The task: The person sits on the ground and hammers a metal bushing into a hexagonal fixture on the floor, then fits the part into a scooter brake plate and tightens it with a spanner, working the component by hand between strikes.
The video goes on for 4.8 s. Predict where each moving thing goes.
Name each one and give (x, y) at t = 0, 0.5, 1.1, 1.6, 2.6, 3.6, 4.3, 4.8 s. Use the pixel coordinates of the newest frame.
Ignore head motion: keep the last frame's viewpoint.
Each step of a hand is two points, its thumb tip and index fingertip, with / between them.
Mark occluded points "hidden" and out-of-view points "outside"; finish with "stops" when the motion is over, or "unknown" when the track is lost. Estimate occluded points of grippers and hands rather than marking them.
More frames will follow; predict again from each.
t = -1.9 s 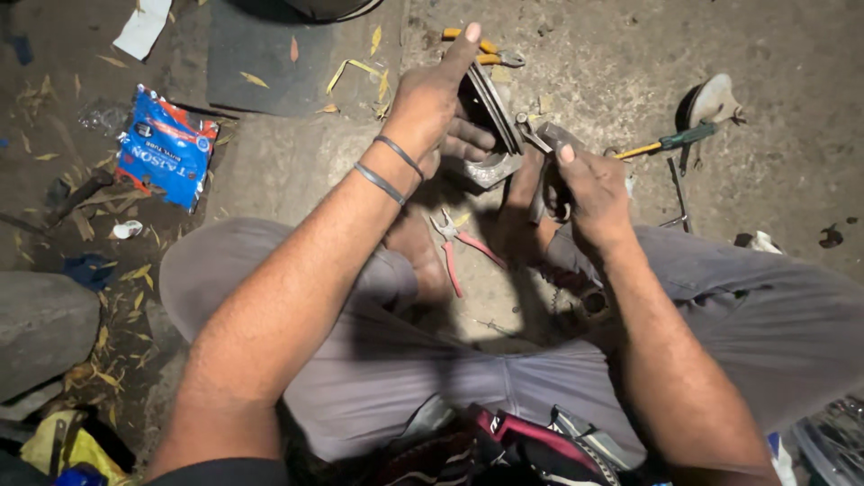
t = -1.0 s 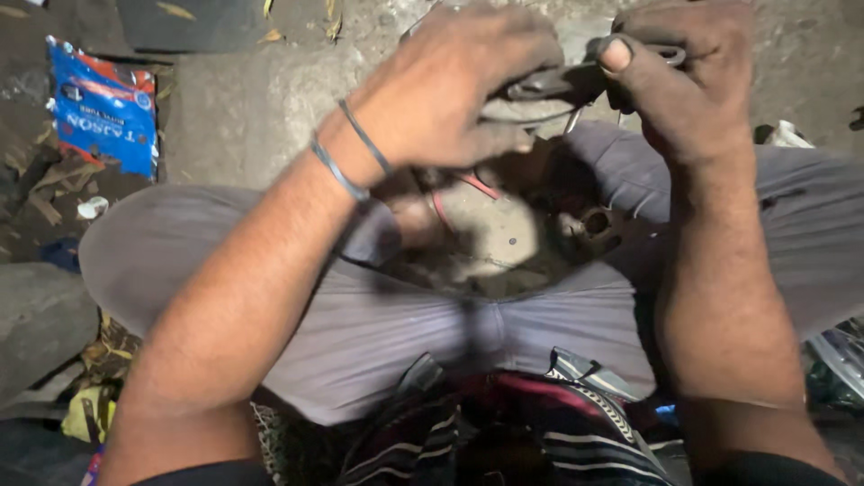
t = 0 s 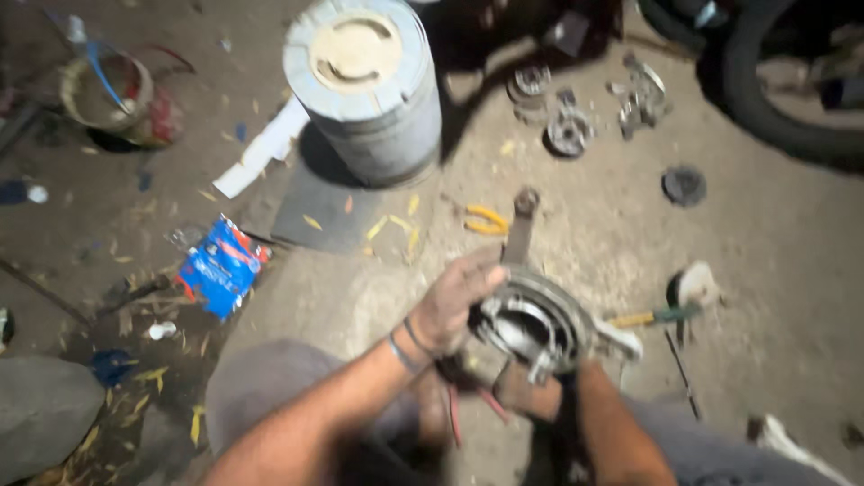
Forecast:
round metal brake plate with lever arm: (532, 321) (519, 279) (535, 270) (610, 344) (494, 190) (494, 213) (500, 225) (462, 190)
silver ring spanner: hidden hidden (608, 321) (600, 315) (577, 297) (492, 345) (524, 368) (503, 368)
left hand: (498, 279)/(522, 270) (488, 254)/(502, 251) (519, 226)/(515, 254) (595, 353)/(625, 316) (438, 197)/(468, 201) (446, 233)/(459, 213) (481, 261)/(462, 227) (432, 215)/(452, 211)
right hand: (538, 307)/(551, 304) (563, 318)/(580, 320) (590, 313)/(598, 323) (654, 313)/(622, 297) (572, 295)/(561, 314) (480, 344)/(482, 360) (504, 337)/(506, 371) (516, 358)/(512, 350)

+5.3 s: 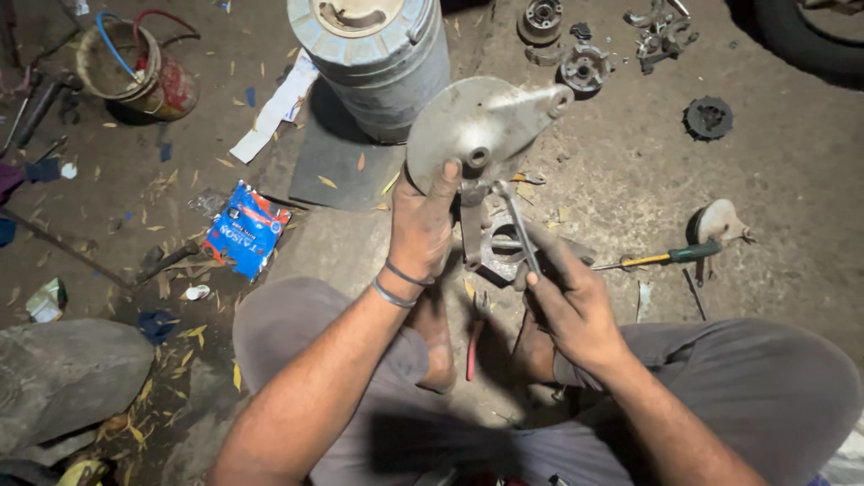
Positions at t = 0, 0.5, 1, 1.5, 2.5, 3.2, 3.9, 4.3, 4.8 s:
round metal brake plate with lever arm: (475, 132) (498, 147) (523, 167) (531, 162) (529, 174) (498, 197) (498, 176) (513, 174) (514, 171)
silver ring spanner: (528, 257) (519, 264) (521, 291) (535, 286) (526, 275) (512, 257) (529, 260) (544, 248) (523, 294)
left hand: (453, 166)/(456, 141) (474, 182)/(465, 149) (485, 180)/(496, 167) (505, 179)/(501, 163) (496, 178)/(509, 171) (458, 190)/(485, 194) (469, 185)/(470, 158) (485, 181)/(503, 185) (518, 203)/(483, 159)
right hand: (530, 284)/(529, 233) (515, 295)/(518, 238) (473, 301)/(475, 269) (497, 278)/(480, 249) (499, 270)/(505, 247) (505, 271)/(515, 277) (523, 262)/(537, 275) (549, 252)/(556, 282) (540, 257)/(521, 314)

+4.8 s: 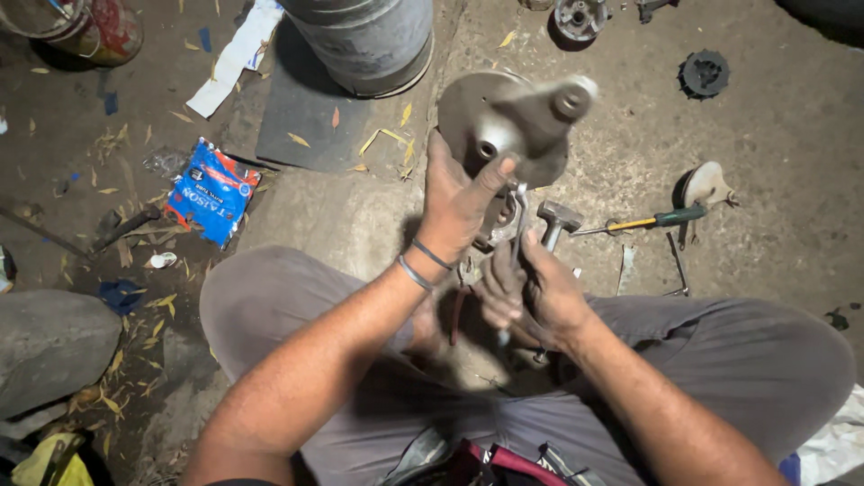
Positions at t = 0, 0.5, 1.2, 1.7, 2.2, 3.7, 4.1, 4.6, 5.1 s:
round metal brake plate with lever arm: (508, 128) (537, 133) (590, 126) hidden hidden (555, 129) (560, 123) (569, 143) (545, 127)
silver ring spanner: (514, 263) (523, 264) (553, 253) hidden hidden (520, 254) (553, 204) (519, 269) (536, 250)
left hand: (512, 164)/(473, 114) (517, 172)/(479, 115) (579, 150)/(568, 115) unknown
right hand: (533, 224)/(511, 285) (546, 222)/(519, 286) (580, 209)/(562, 265) (570, 146)/(539, 182) (553, 135)/(524, 160) (554, 213)/(521, 275) (557, 210)/(529, 241) (540, 230)/(512, 270) (561, 207)/(530, 250)

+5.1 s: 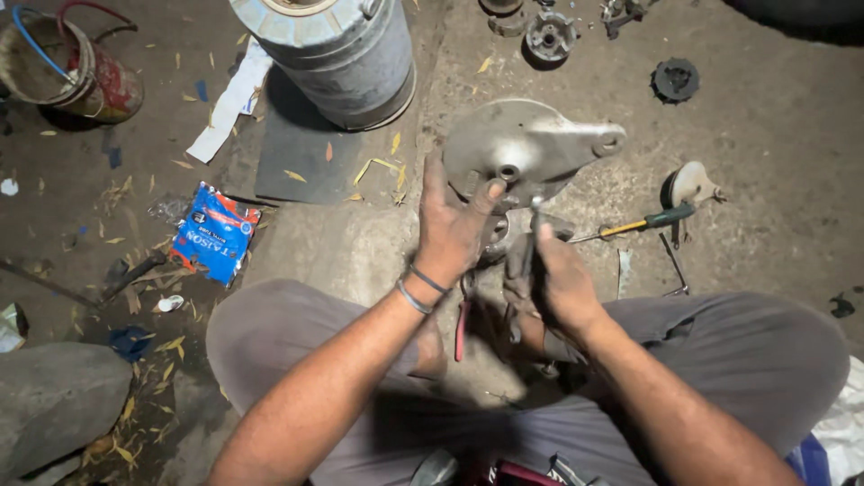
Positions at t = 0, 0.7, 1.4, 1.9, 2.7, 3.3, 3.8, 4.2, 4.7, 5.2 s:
round metal brake plate with lever arm: (518, 151) (534, 158) (551, 177) (541, 164) (552, 174) (535, 168) (549, 181) (535, 166) (545, 164) (556, 183)
silver ring spanner: (525, 267) (544, 236) (534, 259) (510, 303) (531, 258) (513, 288) (524, 242) (508, 284) (515, 289) (528, 282)
left hand: (502, 188)/(462, 140) (514, 188)/(487, 147) (530, 205)/(499, 154) (518, 198)/(486, 148) (529, 212)/(496, 155) (519, 200)/(483, 150) (527, 209)/(497, 155) (505, 190)/(490, 152) (501, 195)/(496, 160) (512, 203)/(512, 176)
right hand: (544, 224)/(520, 268) (532, 236)/(533, 245) (517, 240)/(514, 252) (521, 248)/(514, 292) (502, 257)/(496, 267) (520, 261)/(508, 291) (508, 254)/(500, 259) (515, 257)/(502, 278) (522, 256)/(511, 290) (506, 275)/(500, 273)

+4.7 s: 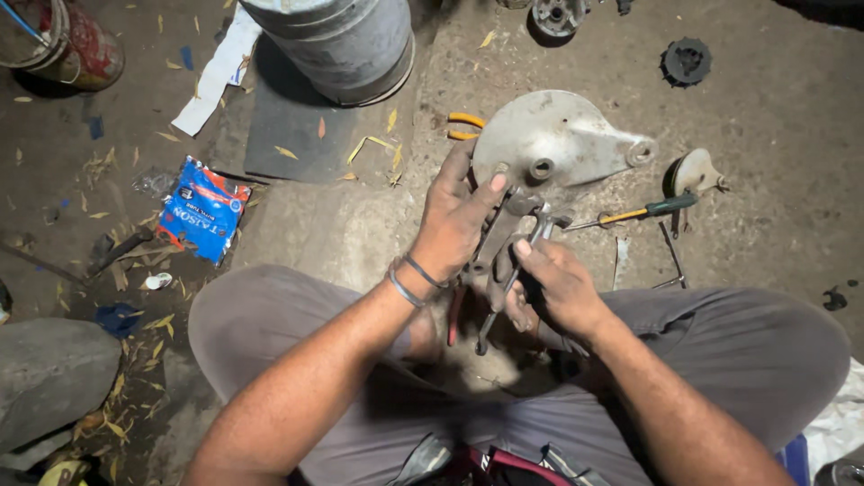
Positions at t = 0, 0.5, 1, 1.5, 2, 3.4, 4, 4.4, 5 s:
round metal brake plate with lever arm: (551, 146) (561, 167) (548, 165) (510, 130) (496, 132) (521, 157) (536, 168) (510, 148) (532, 158)
silver ring spanner: (513, 277) (527, 270) (531, 264) (508, 236) (495, 257) (518, 284) (646, 201) (527, 283) (616, 249)
left hand: (502, 179)/(498, 140) (514, 188)/(514, 158) (497, 176)/(516, 159) (449, 148)/(476, 152) (461, 152)/(482, 151) (499, 170)/(504, 156) (517, 182)/(522, 165) (496, 171)/(496, 152) (512, 175)/(514, 164)
right hand: (522, 243)/(509, 278) (504, 263)/(497, 260) (504, 253)/(503, 247) (510, 243)/(526, 237) (503, 283)/(490, 252) (506, 252)/(524, 236) (579, 190)/(558, 205) (499, 251)/(514, 232) (572, 203)/(555, 230)

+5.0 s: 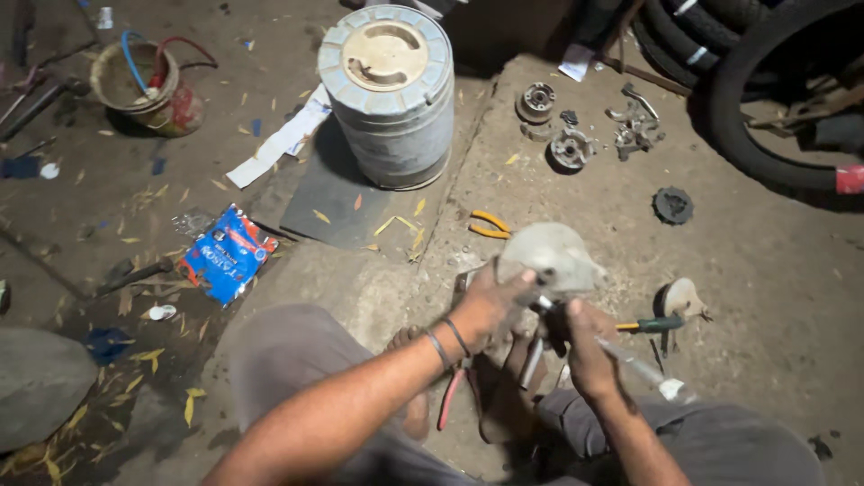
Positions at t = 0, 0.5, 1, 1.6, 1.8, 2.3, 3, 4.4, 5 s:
round metal brake plate with lever arm: (548, 261) (538, 254) (554, 264) (543, 269) (538, 259) (531, 264) (532, 266) (532, 251) (533, 269)
silver ring spanner: (614, 351) (542, 362) (640, 321) (619, 334) (549, 375) (537, 387) (548, 379) (581, 315) (545, 311)
left hand: (531, 271)/(531, 263) (529, 266)/(528, 252) (542, 275)/(543, 254) (535, 286)/(532, 264) (524, 274)/(523, 260) (512, 276)/(521, 276) (519, 274)/(520, 265) (519, 264)/(530, 252) (530, 282)/(531, 273)
right hand: (578, 303)/(561, 326) (521, 326)/(534, 315) (593, 286)/(577, 305) (579, 294)/(561, 316) (523, 325)/(532, 318) (521, 338)/(532, 332) (525, 323)/(529, 312) (572, 300)/(572, 282) (548, 316)/(552, 297)

